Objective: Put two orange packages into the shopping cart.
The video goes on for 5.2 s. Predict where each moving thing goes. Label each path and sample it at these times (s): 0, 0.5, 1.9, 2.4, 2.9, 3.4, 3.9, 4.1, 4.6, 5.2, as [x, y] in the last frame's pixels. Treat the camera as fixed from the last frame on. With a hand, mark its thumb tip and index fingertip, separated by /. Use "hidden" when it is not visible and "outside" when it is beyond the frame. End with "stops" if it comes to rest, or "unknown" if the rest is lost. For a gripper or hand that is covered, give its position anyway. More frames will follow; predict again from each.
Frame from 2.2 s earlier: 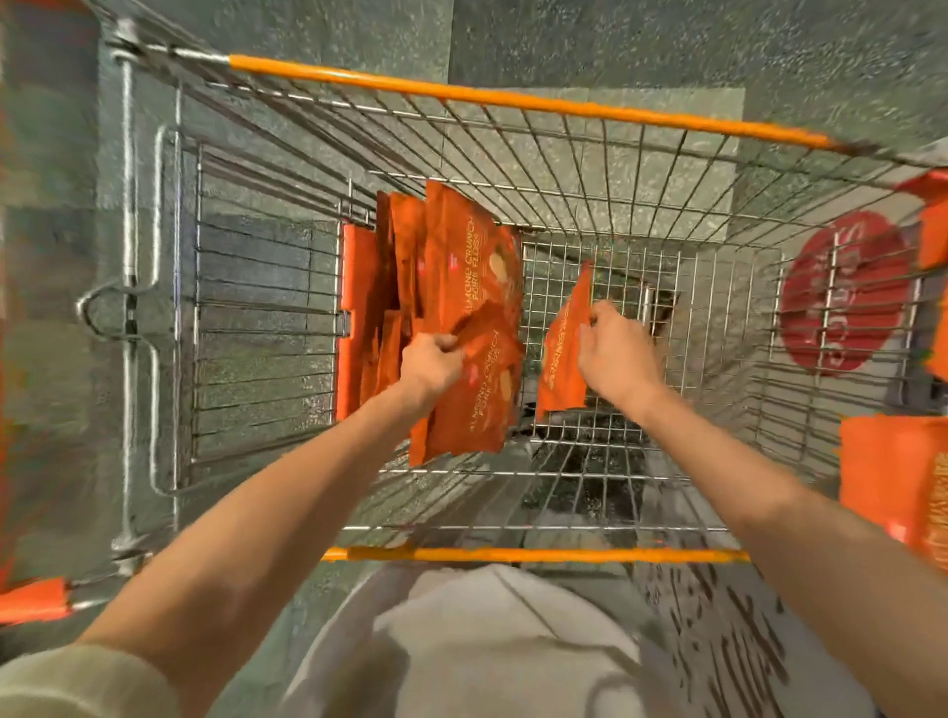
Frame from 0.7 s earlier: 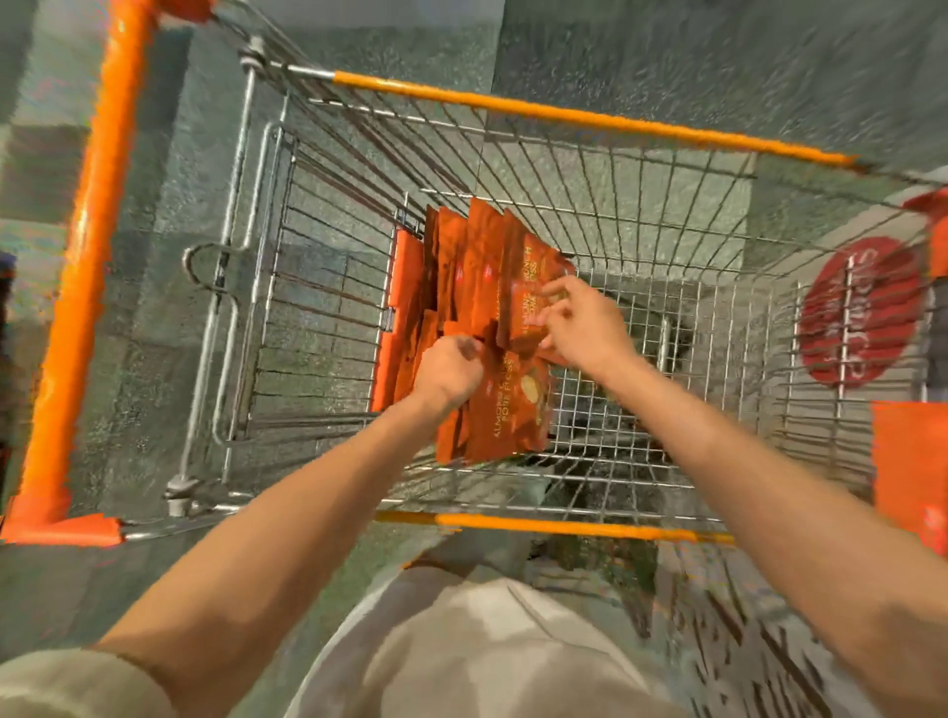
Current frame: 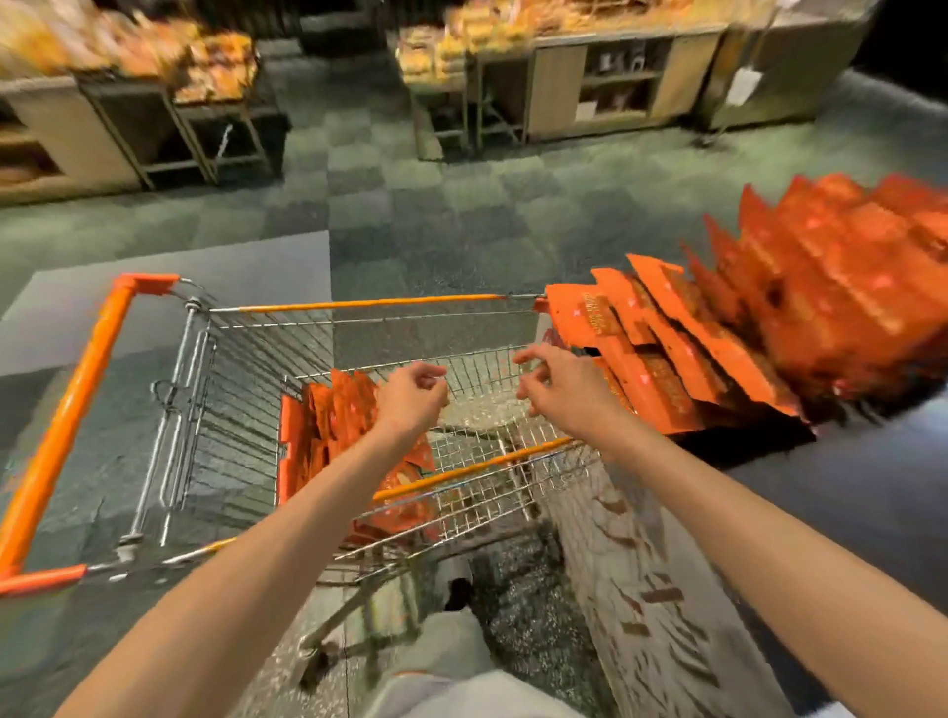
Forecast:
orange snack pouch: hidden hidden [747, 279] [757, 259] [779, 235] [695, 339] [551, 298] [458, 304] [399, 342] [416, 476]
orange snack pouch: hidden hidden [802, 287] [857, 270] [940, 292] [911, 448] [695, 373] [595, 341] [495, 320] [479, 406]
left hand: [441, 387]/[447, 375] [623, 365]/[636, 358] [763, 236]/[780, 235] [795, 206]/[801, 212] [816, 171]/[835, 175] [783, 250]/[808, 239] [551, 217]/[583, 203] [452, 216]/[481, 203] [386, 269]/[402, 269] [397, 401]/[404, 399]
right hand: [525, 377]/[514, 363] [783, 389]/[765, 368] [818, 298]/[815, 309] [886, 271]/[871, 284] outside outside [752, 322]/[761, 361] [634, 290]/[655, 313] [513, 290]/[519, 303] [489, 390]/[484, 397]

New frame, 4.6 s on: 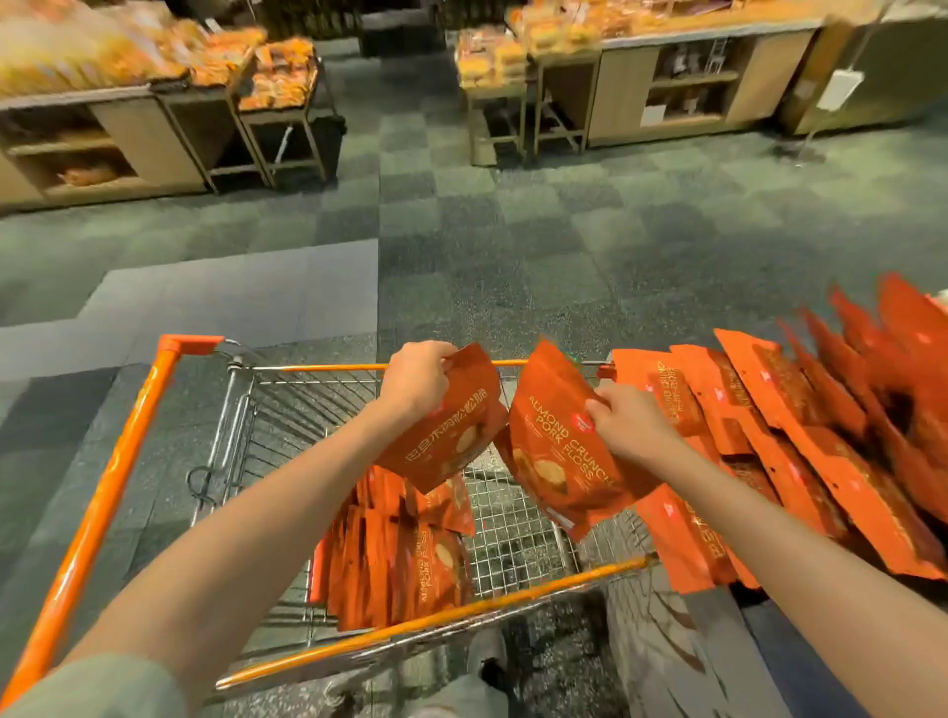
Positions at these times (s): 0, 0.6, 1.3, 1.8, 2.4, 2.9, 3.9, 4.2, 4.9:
orange snack pouch: [449, 425] [456, 546] [446, 570] stops
orange snack pouch: [566, 441] [537, 508] [472, 478] [439, 465] [447, 481] stops
left hand: [441, 364]/[458, 361] [442, 482]/[449, 475] [410, 525]/[416, 525] [414, 517]/[420, 524] [432, 485]/[435, 482] [568, 504]/[571, 491] outside outside outside
right hand: [590, 405]/[598, 428] [545, 479]/[538, 486] [475, 461]/[471, 471] [426, 460]/[433, 459] [507, 472]/[506, 459] [682, 566]/[670, 542] outside outside outside

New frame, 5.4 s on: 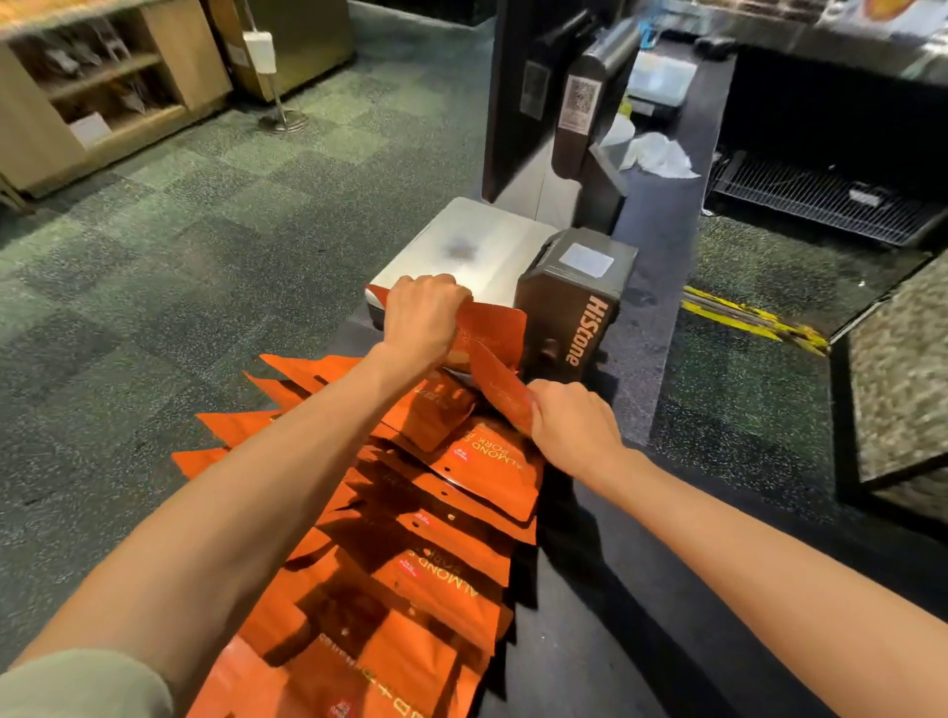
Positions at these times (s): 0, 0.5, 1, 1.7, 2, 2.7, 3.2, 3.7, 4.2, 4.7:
orange snack pouch: [467, 329] [434, 376] [330, 711] hidden hidden hidden outside outside outside outside
orange snack pouch: [501, 385] [554, 478] outside hidden hidden outside outside outside outside outside
left hand: [448, 301]/[462, 299] [445, 292]/[458, 286] [293, 711]/[316, 665] unknown
right hand: [526, 398]/[524, 403] [630, 441]/[633, 482] outside unknown

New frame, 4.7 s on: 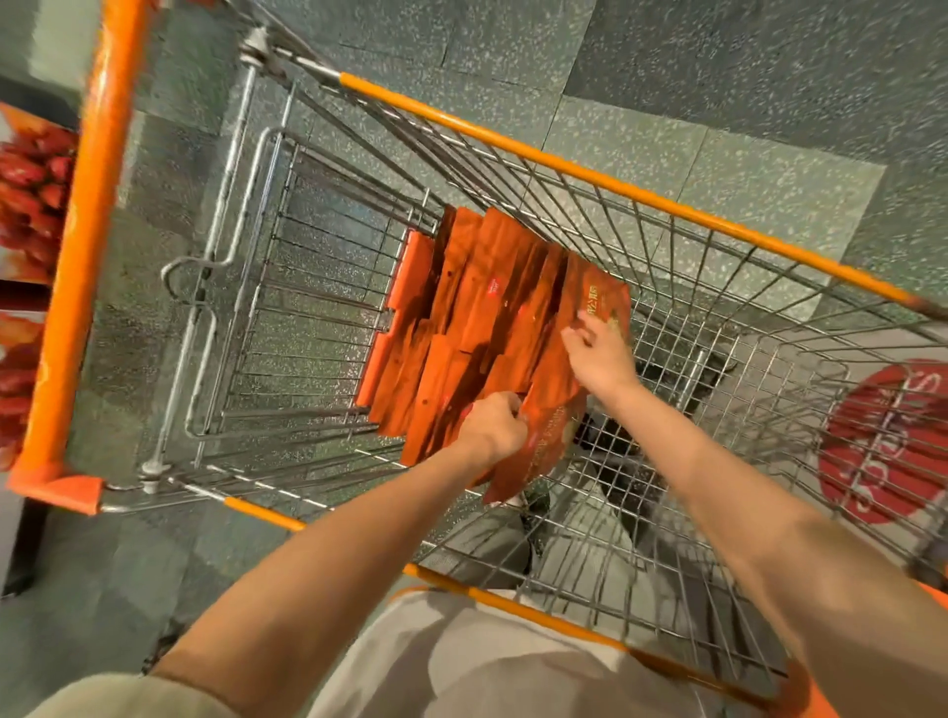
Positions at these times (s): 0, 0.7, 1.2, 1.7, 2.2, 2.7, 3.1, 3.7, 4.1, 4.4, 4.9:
left hand: [521, 411]/[521, 411] [544, 408]/[553, 404] [500, 631]/[527, 617] outside unknown
right hand: [562, 324]/[577, 306] [651, 417]/[668, 381] outside/[684, 677] outside unknown

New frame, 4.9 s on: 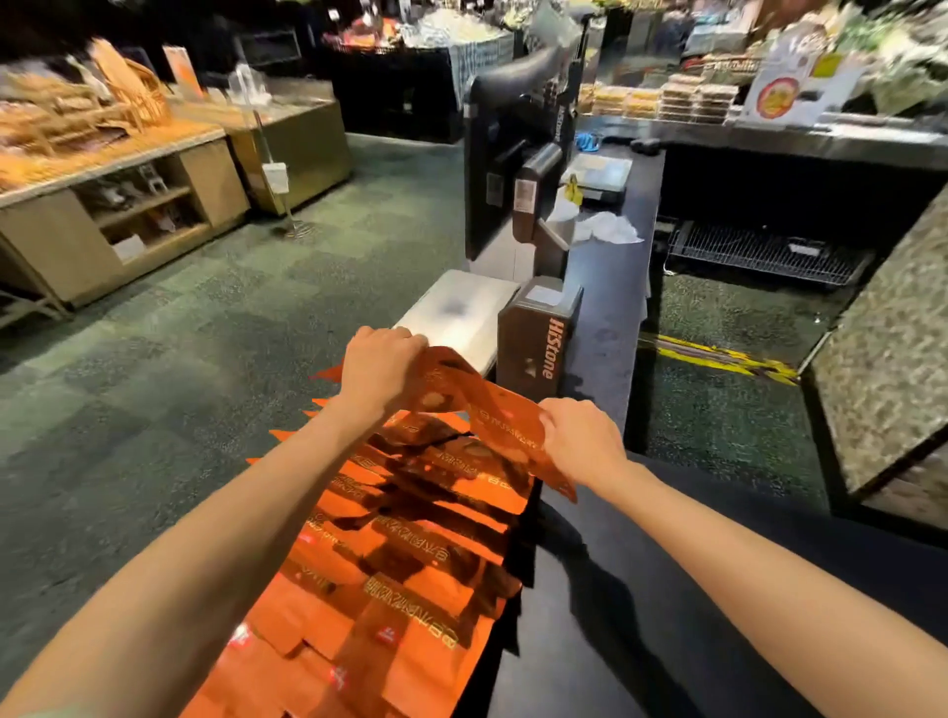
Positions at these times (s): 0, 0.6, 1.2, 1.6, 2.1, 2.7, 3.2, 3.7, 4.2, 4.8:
orange snack pouch: [422, 379] [370, 597] outside hidden outside outside outside outside outside outside
orange snack pouch: [507, 422] [552, 603] outside outside outside outside outside outside outside outside
left hand: [417, 360]/[413, 361] [391, 539]/[360, 428] unknown
right hand: [544, 411]/[539, 426] [656, 540]/[641, 555] outside outside outside outside outside outside outside outside

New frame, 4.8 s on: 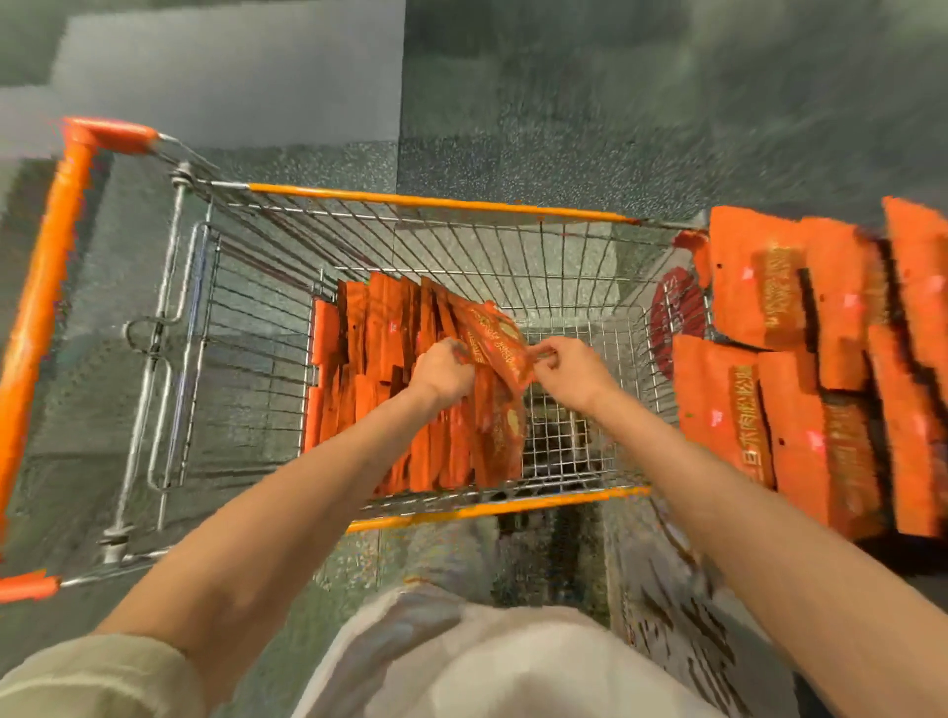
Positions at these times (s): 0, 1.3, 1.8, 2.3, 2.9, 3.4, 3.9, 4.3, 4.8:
left hand: [467, 371]/[471, 354] outside outside outside outside outside outside unknown
right hand: [538, 366]/[528, 356] outside outside outside outside outside unknown

